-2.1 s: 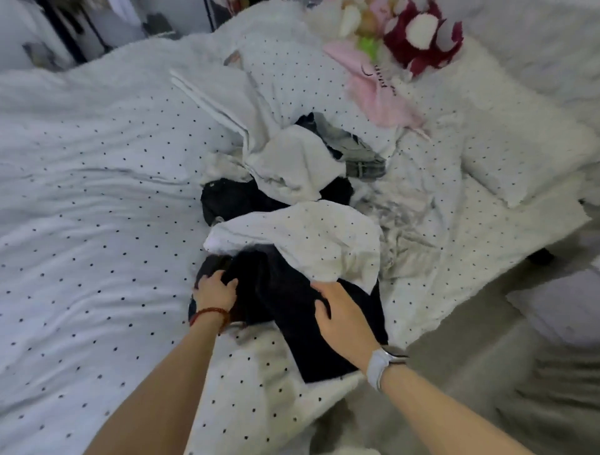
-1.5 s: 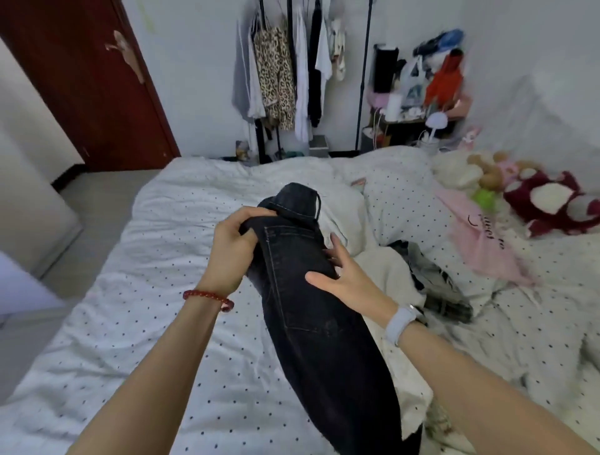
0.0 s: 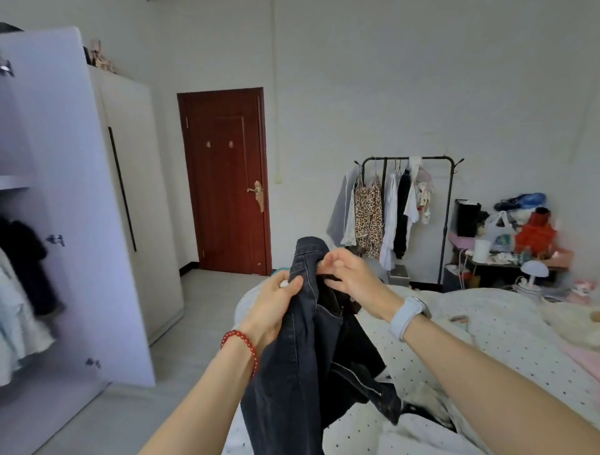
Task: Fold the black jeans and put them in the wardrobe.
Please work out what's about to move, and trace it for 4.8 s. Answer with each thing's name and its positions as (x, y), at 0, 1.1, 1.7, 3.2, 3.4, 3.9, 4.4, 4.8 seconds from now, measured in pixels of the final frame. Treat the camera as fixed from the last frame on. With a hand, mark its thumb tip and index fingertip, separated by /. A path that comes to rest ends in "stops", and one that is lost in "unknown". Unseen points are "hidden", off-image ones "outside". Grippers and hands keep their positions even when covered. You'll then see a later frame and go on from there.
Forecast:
black jeans: (305, 356) outside hidden hidden hidden hidden hidden hidden
right hand: (331, 270)/(319, 268) (174, 336)/(184, 336) unknown

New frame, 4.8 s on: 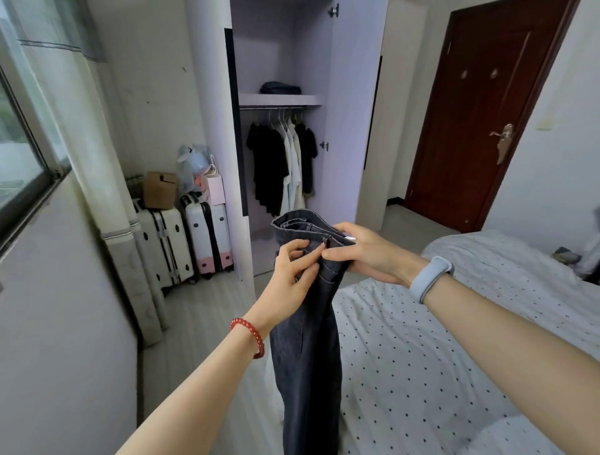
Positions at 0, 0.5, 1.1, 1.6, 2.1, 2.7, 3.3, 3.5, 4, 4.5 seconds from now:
black jeans: (309, 338) (302, 330) (375, 243) (480, 240) (443, 317) (409, 327) (415, 325) (416, 329) (413, 329) (405, 331)
left hand: (316, 264)/(327, 241) (286, 247)/(282, 244) (391, 145)/(389, 151) (504, 188)/(487, 193) (438, 298)/(436, 296) (406, 360)/(415, 349) (431, 365)/(436, 343) (436, 367)/(442, 347) (359, 346)/(349, 336) (320, 343)/(320, 345)
right hand: (321, 254)/(318, 237) (337, 241)/(321, 224) (475, 139)/(481, 130) (556, 203)/(558, 204) (480, 320)/(475, 314) (446, 337)/(447, 339) (473, 330)/(475, 336) (480, 331)/(484, 334) (404, 355)/(404, 356) (350, 328)/(348, 325)

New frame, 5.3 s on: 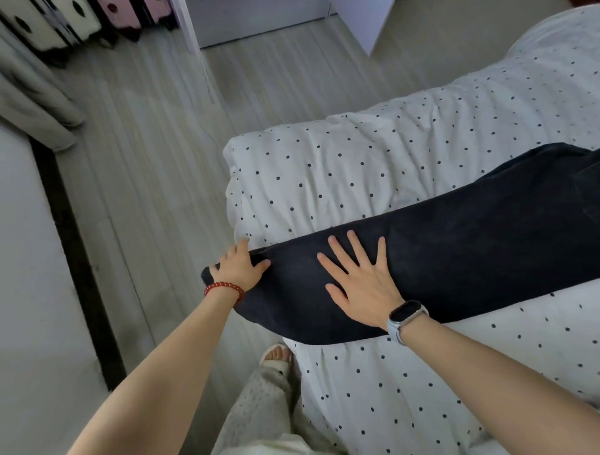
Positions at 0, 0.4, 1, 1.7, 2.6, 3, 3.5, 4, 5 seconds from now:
black jeans: (436, 253) (446, 255) (447, 249) (490, 242) (581, 214) (553, 230) (533, 240) (500, 250) (465, 254)
left hand: (265, 260)/(248, 242) (329, 281)/(316, 245) (417, 267)/(408, 242) (564, 205)/(561, 176) outside outside/(587, 148) (543, 189)/(553, 147) (530, 223)/(532, 194) (414, 180)/(394, 171)
right hand: (332, 285)/(328, 261) (357, 271)/(362, 242) (466, 239)/(454, 212) outside outside outside outside (551, 238)/(555, 221) (490, 275)/(500, 246)

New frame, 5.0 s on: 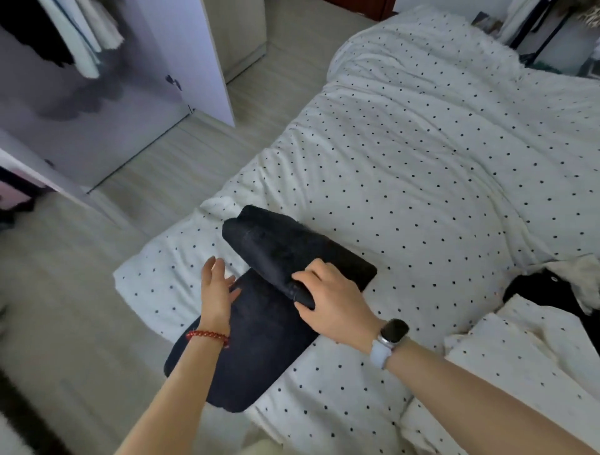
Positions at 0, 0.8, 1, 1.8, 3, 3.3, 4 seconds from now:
black jeans: (272, 296) (266, 303) (265, 284) (364, 230) (319, 298) (322, 269) (297, 296)
left hand: (221, 259)/(217, 252) (275, 334)/(259, 299) (292, 304)/(281, 266) (371, 174)/(402, 145) (296, 333)/(305, 296) (302, 274)/(306, 258) (262, 281)/(221, 280)
right hand: (295, 301)/(295, 274) (311, 275)/(314, 260) (316, 246)/(322, 232) (422, 177)/(424, 155) (356, 264)/(372, 266) (360, 222)/(374, 216) (335, 259)/(341, 244)

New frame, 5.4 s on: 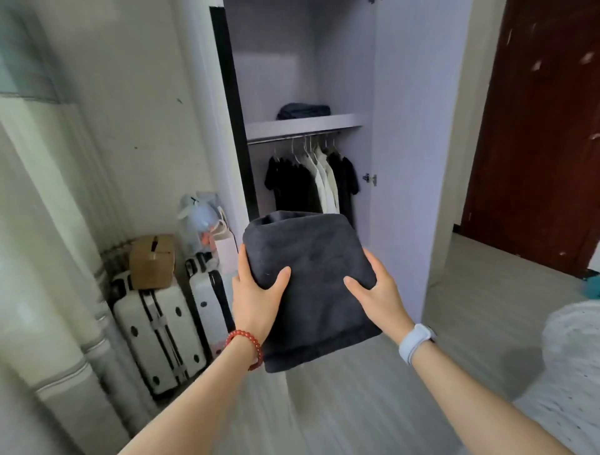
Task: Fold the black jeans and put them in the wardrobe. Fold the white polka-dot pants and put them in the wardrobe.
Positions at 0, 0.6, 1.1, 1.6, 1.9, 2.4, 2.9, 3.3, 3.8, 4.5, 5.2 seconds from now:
black jeans: (311, 286) (326, 179) (345, 104) (303, 74) (291, 79) (302, 99) (310, 101) (308, 104) (310, 99) (310, 99) hidden
left hand: (290, 264)/(244, 235) (310, 162)/(283, 143) (333, 93)/(314, 78) (293, 62)/(277, 50) (279, 68)/(266, 57) (291, 88)/(286, 85) (300, 91)/(296, 85) (302, 98)/(296, 94) (304, 74)/(300, 68) (308, 159)/(304, 157) (322, 380)/(311, 385)
right hand: (345, 276)/(358, 245) (351, 173)/(363, 156) (363, 98)/(372, 83) (315, 69)/(319, 58) (299, 74)/(300, 68) (312, 90)/(312, 89) (317, 90)/(316, 90) (313, 98)/(312, 94) (317, 78)/(312, 78) (320, 148)/(317, 148) (303, 334)/(302, 347)

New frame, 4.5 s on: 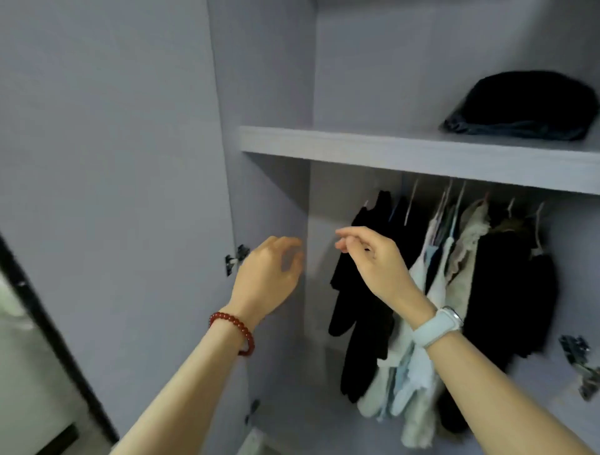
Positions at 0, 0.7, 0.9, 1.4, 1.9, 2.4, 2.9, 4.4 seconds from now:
left hand: (297, 249)/(301, 237) outside outside unknown
right hand: (346, 237)/(331, 232) outside outside outside unknown

